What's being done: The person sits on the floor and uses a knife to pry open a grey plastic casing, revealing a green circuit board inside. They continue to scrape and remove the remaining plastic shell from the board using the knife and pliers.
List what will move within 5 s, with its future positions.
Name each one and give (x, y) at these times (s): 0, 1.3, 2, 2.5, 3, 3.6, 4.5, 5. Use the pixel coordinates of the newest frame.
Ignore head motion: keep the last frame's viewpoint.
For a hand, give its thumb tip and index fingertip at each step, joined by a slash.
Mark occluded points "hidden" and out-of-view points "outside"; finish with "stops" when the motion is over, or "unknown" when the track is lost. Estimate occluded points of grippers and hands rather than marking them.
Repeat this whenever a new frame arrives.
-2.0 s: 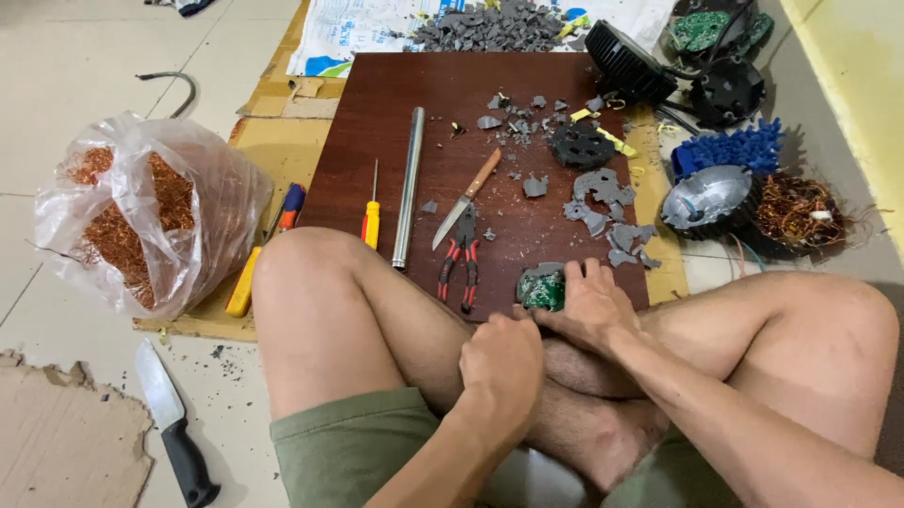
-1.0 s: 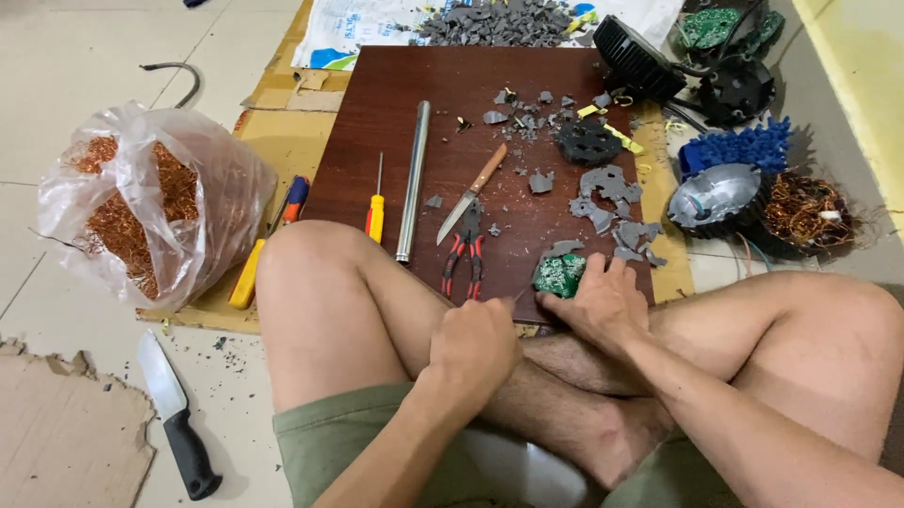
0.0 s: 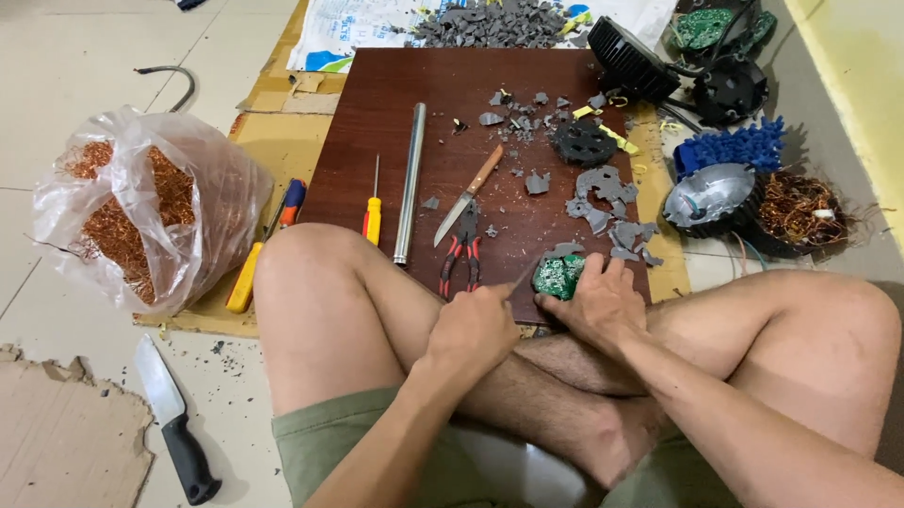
green circuit board: (559, 277) (562, 278) (561, 276) (557, 277) (563, 274) (581, 269) (573, 282) (568, 281)
left hand: (498, 311)/(509, 307) (498, 316)/(508, 308) (504, 320)/(517, 310) (506, 329)/(512, 312) (504, 315)/(516, 302) (502, 315)/(515, 310) (512, 317)/(522, 301) (501, 315)/(515, 308)
right hand: (537, 296)/(592, 272) (539, 298)/(593, 273) (538, 298)/(590, 275) (528, 294)/(592, 269) (557, 306)/(586, 242) (573, 288)/(612, 236) (577, 273)/(601, 258) (566, 295)/(565, 269)

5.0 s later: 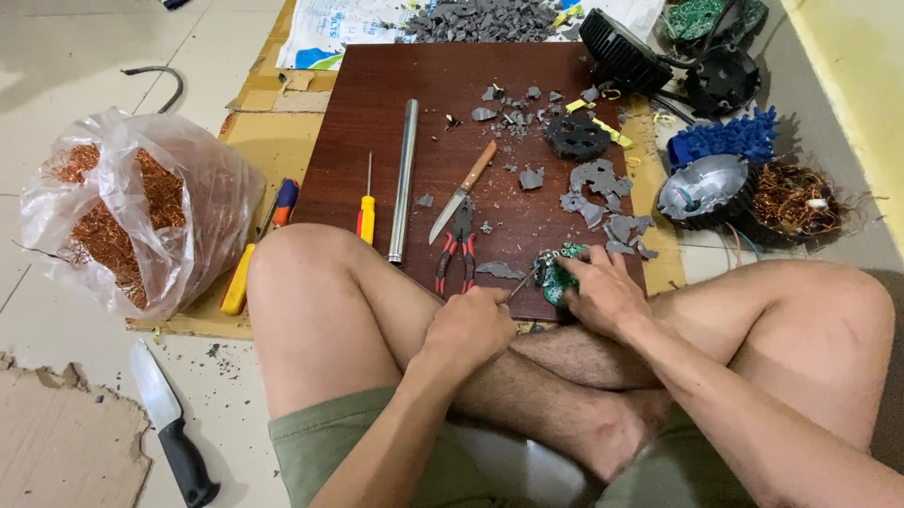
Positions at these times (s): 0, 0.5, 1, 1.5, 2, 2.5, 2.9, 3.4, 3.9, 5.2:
blue-handled screwdriver: (510, 295) (503, 295) (506, 296) (533, 297) (521, 291) (508, 285) (509, 290) (528, 286) (520, 303) (501, 247)
left hand: (496, 310)/(509, 303) (490, 304)/(509, 298) (494, 300)/(501, 312) (549, 337)/(541, 324) (534, 309)/(533, 319) (501, 299)/(511, 298) (486, 306)/(518, 299) (502, 308)/(499, 317) (500, 323)/(510, 320) (499, 273)/(498, 259)
right hand: (560, 289)/(558, 264) (560, 286)/(572, 264) (563, 296)/(567, 271) (558, 293)/(567, 273) (549, 292)/(568, 272) (557, 291)/(575, 270) (562, 290)/(572, 270) (565, 291)/(574, 270) (565, 288)/(573, 266) (561, 269)/(600, 245)

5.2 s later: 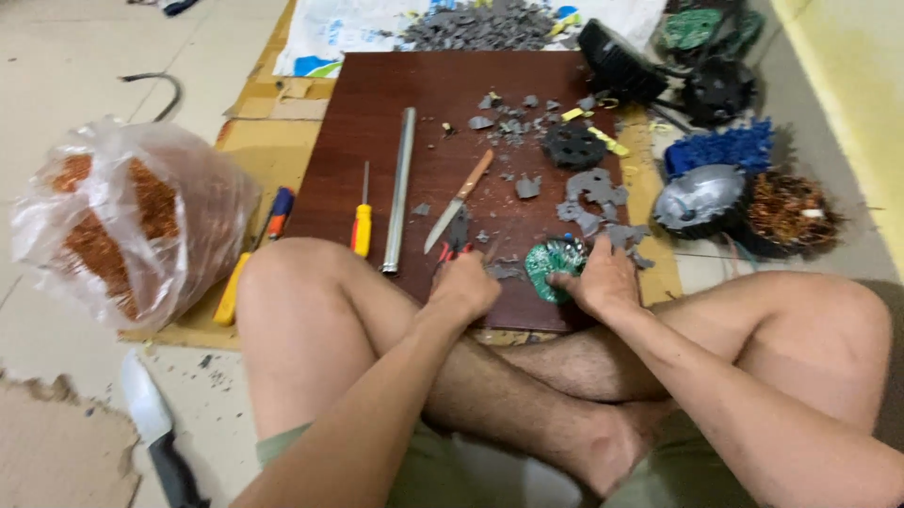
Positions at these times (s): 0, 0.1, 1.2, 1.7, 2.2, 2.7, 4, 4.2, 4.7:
green circuit board: (555, 268) (562, 273) (556, 302) (556, 304) (557, 302) (559, 302) (580, 280) stops
red and black pliers: (455, 246) (455, 246) (505, 246) (502, 247) (502, 254) (517, 266) (557, 271) (521, 248) (445, 236)
left hand: (490, 281)/(489, 267) (478, 272)/(471, 250) (474, 258)/(472, 248) (474, 263)/(486, 222) (473, 268)/(482, 230) (485, 269)/(488, 250) (521, 300)/(519, 272) (498, 280)/(497, 265) (460, 258)/(465, 261)
right hand: (552, 277)/(590, 252) (554, 277)/(584, 257) (537, 255)/(559, 263) (542, 284)/(567, 291) (540, 280)/(555, 284) (545, 281)/(561, 282) (614, 225)/(589, 248) (612, 231)/(605, 247) (627, 247)/(637, 241)

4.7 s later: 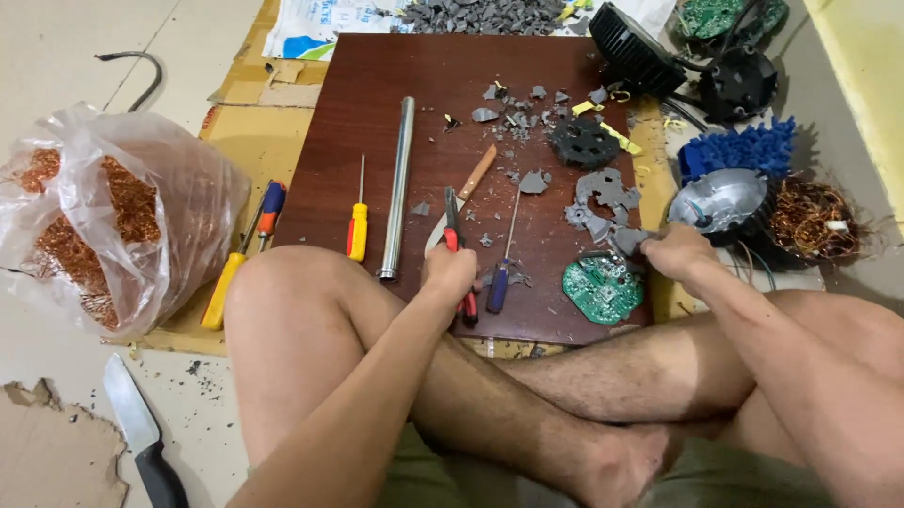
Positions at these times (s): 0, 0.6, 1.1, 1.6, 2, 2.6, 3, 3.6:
green circuit board: (603, 286) (603, 286) (603, 286) (603, 286) (580, 310) (577, 316) stops
blue-handled screwdriver: (503, 264) (503, 264) (503, 264) (503, 264) (506, 260) (420, 212) (394, 222) (409, 218)
red and black pliers: (455, 247) (452, 247) (451, 248) (457, 250) (500, 257) (403, 222) (391, 235) (402, 233)
grey plastic fragment: (631, 240) (531, 188) (531, 188) (531, 188) (531, 188) hidden hidden hidden
left hand: (468, 261)/(474, 264) (469, 262)/(468, 263) (465, 262)/(465, 266) (473, 267)/(470, 272) (515, 288)/(484, 271) (438, 223)/(439, 234) (418, 223)/(424, 237) (425, 221)/(434, 234)
right hand: (644, 252)/(654, 245) (639, 234)/(635, 219) (647, 256)/(666, 254) (584, 187)/(584, 192) (587, 293)/(588, 275) (559, 224)/(556, 224) (495, 209)/(500, 199) (569, 214)/(558, 199)

